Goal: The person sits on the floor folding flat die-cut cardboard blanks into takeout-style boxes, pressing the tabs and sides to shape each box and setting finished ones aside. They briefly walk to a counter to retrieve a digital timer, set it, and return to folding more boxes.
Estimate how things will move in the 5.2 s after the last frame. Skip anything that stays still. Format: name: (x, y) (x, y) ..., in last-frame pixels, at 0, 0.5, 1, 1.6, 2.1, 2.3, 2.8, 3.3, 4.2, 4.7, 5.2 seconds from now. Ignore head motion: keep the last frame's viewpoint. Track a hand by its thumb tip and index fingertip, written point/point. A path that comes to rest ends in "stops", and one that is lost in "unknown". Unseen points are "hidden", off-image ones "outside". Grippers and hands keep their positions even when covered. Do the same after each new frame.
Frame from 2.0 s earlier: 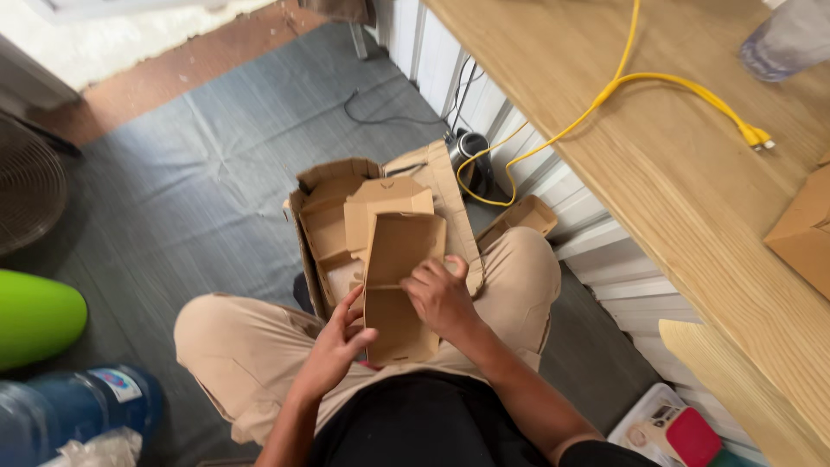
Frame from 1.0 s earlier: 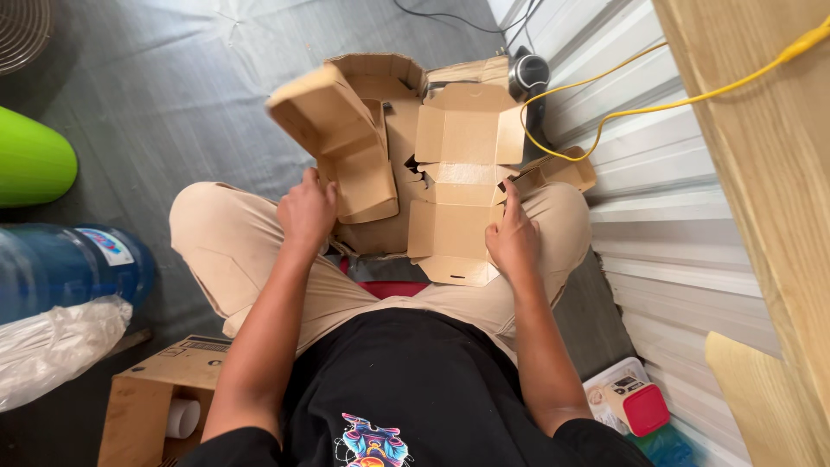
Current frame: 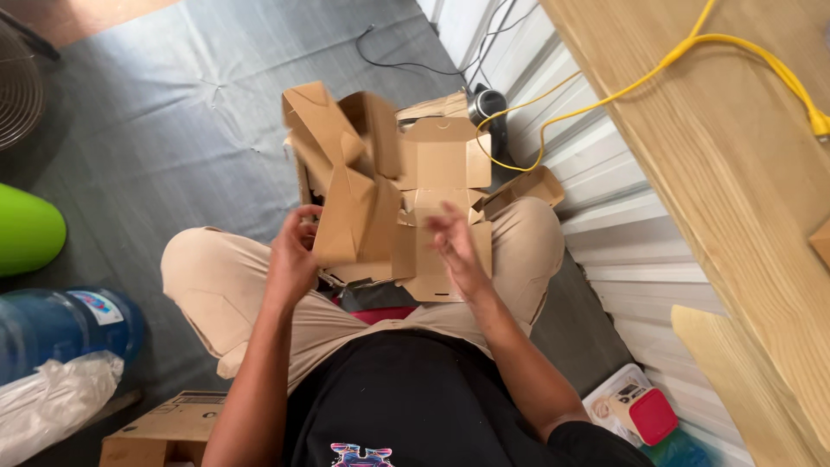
folded cardboard clamshell box: (332, 175) (226, 381) (367, 331) (739, 198) outside outside hidden (617, 304) (516, 153) (729, 50) (729, 50)
stack of nested cardboard boxes: (379, 182) (361, 298) (443, 281) (616, 191) outside outside hidden (598, 298) (501, 161) (669, 72) (669, 72)
die-cut cardboard box blank: (444, 201) (444, 201) (444, 201) (444, 201) (444, 201) (444, 201) (444, 201) (444, 201) (539, 190) (511, 187) (524, 179)
left hand: (335, 236)/(324, 211) (334, 349)/(329, 299) (398, 314)/(383, 316) (501, 329)/(483, 274) (572, 284)/(535, 223) (559, 266)/(522, 242) (524, 337)/(470, 246) (414, 298)/(378, 190) (431, 220)/(401, 198) (498, 234)/(500, 225) (500, 198)/(484, 194)
right hand: (437, 240)/(444, 203) (406, 295)/(398, 259) (435, 289)/(423, 249) (504, 252)/(474, 230) (532, 269)/(495, 220) (517, 283)/(485, 235) (519, 342)/(477, 266) (504, 349)/(466, 277) (565, 213)/(574, 212) (544, 223)/(551, 216) (575, 211)/(536, 218)

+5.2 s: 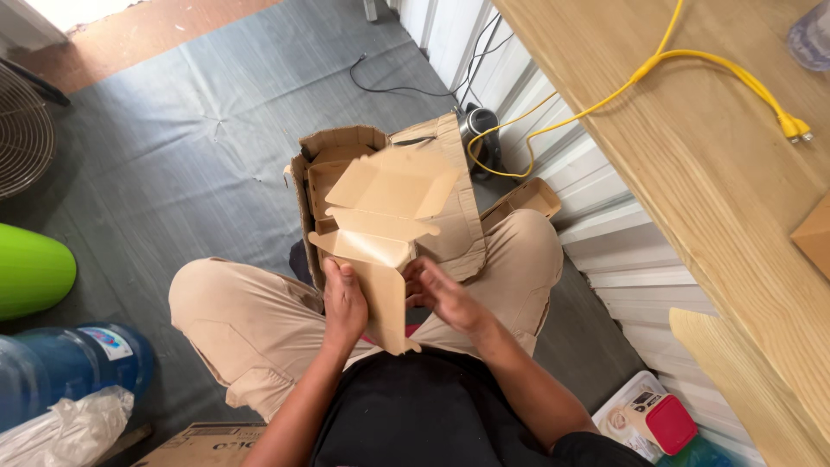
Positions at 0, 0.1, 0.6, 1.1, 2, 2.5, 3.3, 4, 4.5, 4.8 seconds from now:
die-cut cardboard box blank: (385, 240) (398, 230) (410, 229) (434, 217) (492, 218) (501, 186) (537, 210) (547, 200) stops
left hand: (351, 263)/(348, 255) (358, 263)/(361, 261) (382, 262)/(383, 262) (408, 261)/(402, 259) (446, 259)/(432, 256) (472, 292)/(447, 244) (443, 284)/(452, 256) (437, 261)/(427, 269) (442, 264)/(432, 271) (448, 262)/(436, 268)
right hand: (425, 271)/(401, 275) (418, 281)/(395, 268) (426, 261)/(418, 272) (438, 266)/(429, 278) (491, 231)/(453, 232) (487, 240)/(461, 255) (475, 237)/(465, 231) (461, 255)/(449, 246) stops

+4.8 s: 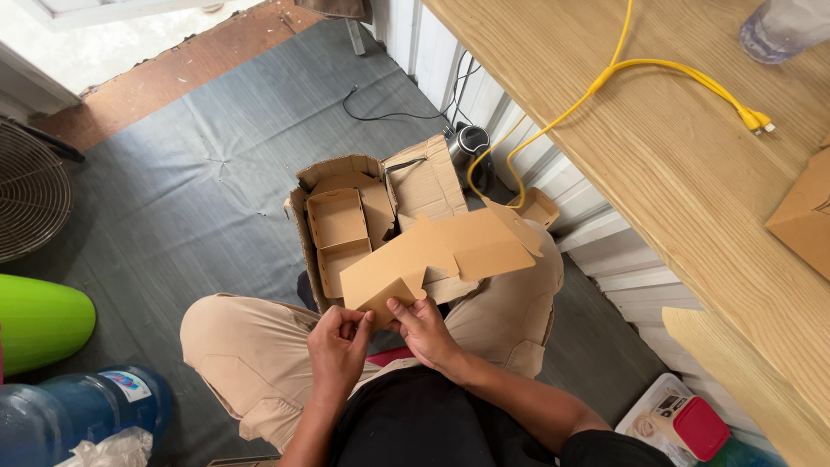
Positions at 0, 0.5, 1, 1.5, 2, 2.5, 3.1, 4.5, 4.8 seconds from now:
die-cut cardboard box blank: (425, 263) (426, 258) (417, 271) (398, 258) (339, 329) (370, 329) (382, 334) (393, 303) (417, 320)
left hand: (370, 313)/(358, 320) (376, 315)/(365, 315) (366, 328)/(343, 286) (361, 343)/(336, 298) (361, 359)/(347, 341) (375, 391)/(378, 374) (374, 393)/(374, 379) (389, 369)/(325, 302) (357, 344)/(358, 319)
right hand: (393, 301)/(382, 294) (398, 302)/(385, 295) (389, 315)/(373, 306) (378, 335)/(369, 310) (378, 368)/(366, 352) (393, 373)/(389, 370) (394, 372)/(388, 375) (395, 366)/(365, 317) (379, 390)/(375, 379)

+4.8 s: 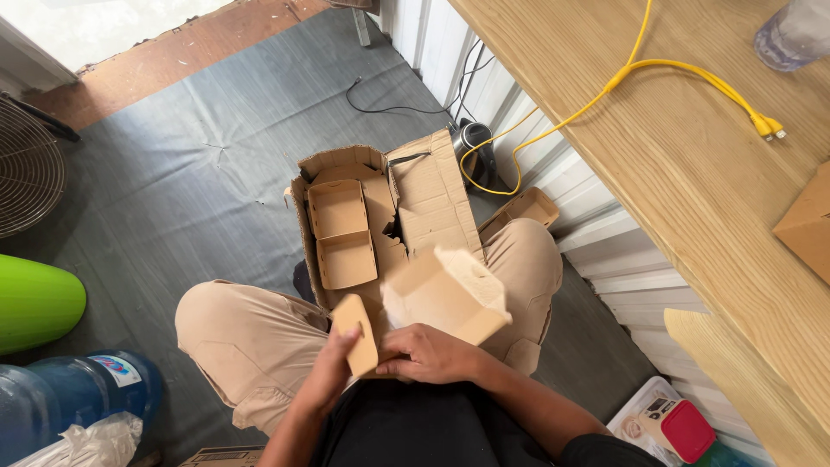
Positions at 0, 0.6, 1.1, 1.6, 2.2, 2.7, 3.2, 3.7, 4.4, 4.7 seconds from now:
die-cut cardboard box blank: (418, 309) (428, 327) (435, 325) (436, 327) (436, 326) (439, 325) (437, 323) (388, 274) (393, 280) (389, 281)
left hand: (357, 330)/(358, 306) (372, 359)/(366, 335) (380, 358)/(366, 329) (379, 364)/(365, 339) (384, 358)/(365, 332) (395, 362)/(372, 333) (392, 336)/(377, 310) (390, 338)/(374, 329) (377, 323)/(362, 326) (386, 343)/(349, 301)
right hand: (379, 375)/(374, 365) (382, 358)/(388, 362) (392, 356)/(387, 360) (393, 359)/(383, 362) (392, 351)/(385, 357) (393, 352)/(401, 358) (395, 355)/(388, 348) (407, 316)/(399, 302) (393, 318)/(388, 308) (404, 321)/(388, 307)

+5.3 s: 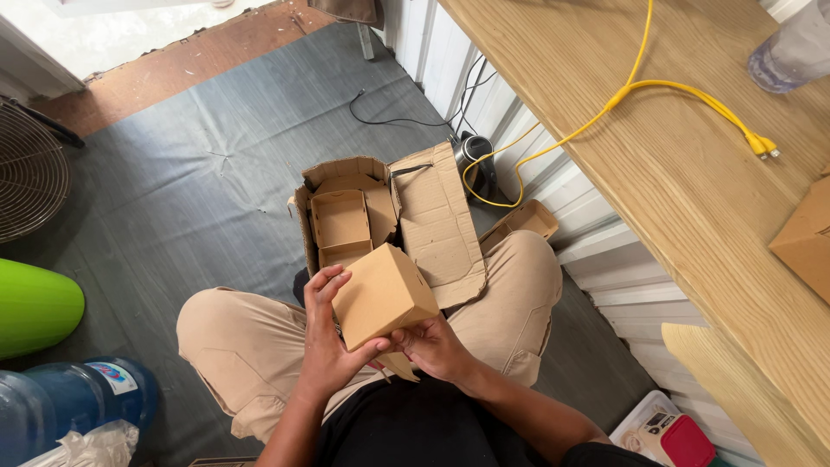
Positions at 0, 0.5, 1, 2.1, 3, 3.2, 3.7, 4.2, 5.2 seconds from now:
die-cut cardboard box blank: (384, 300) (412, 302) (357, 285) (386, 288) (399, 285) (406, 273) (415, 259) (393, 270) (411, 274)
left hand: (390, 342)/(344, 274) (394, 330)/(366, 277) (346, 304)/(361, 300) (367, 311)/(380, 300) (398, 327)/(388, 320) (395, 342)/(368, 307) (359, 334)/(360, 293) (360, 337)/(380, 317) (371, 316)/(359, 324)
right hand: (394, 330)/(377, 318) (399, 324)/(391, 310) (400, 327)/(400, 298) (420, 299)/(424, 316) (431, 293)/(424, 316) (428, 292)/(416, 306) (426, 289)/(407, 290) (419, 298)/(402, 283) (401, 314)/(390, 309)

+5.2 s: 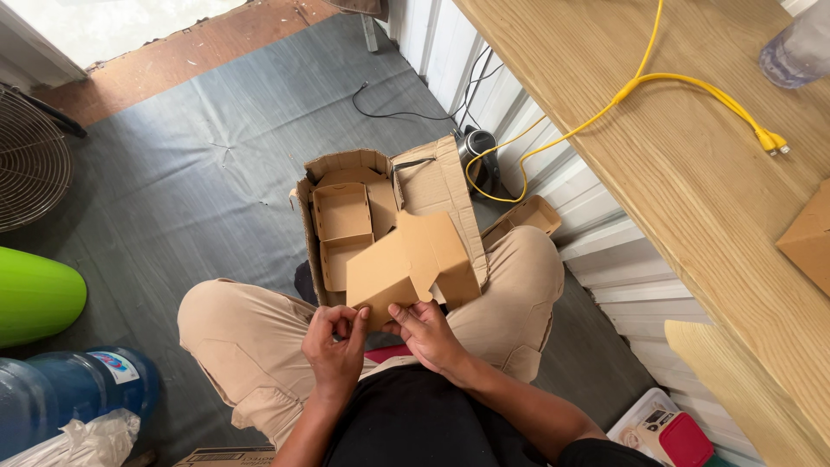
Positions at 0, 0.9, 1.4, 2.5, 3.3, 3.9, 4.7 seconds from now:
die-cut cardboard box blank: (406, 267) (421, 266) (413, 275) (393, 334) (401, 334) stops
left hand: (365, 308)/(353, 316) (379, 306)/(371, 303) (380, 304)/(352, 266) (379, 375)/(386, 356) (388, 365)/(388, 352) (394, 363)/(383, 350) (406, 365)/(392, 355)
right hand: (396, 307)/(386, 302) (405, 303)/(395, 294) (402, 307)/(386, 292) (399, 353)/(387, 354) (405, 348)/(391, 352) (405, 350)/(387, 349) (402, 357)/(402, 364)

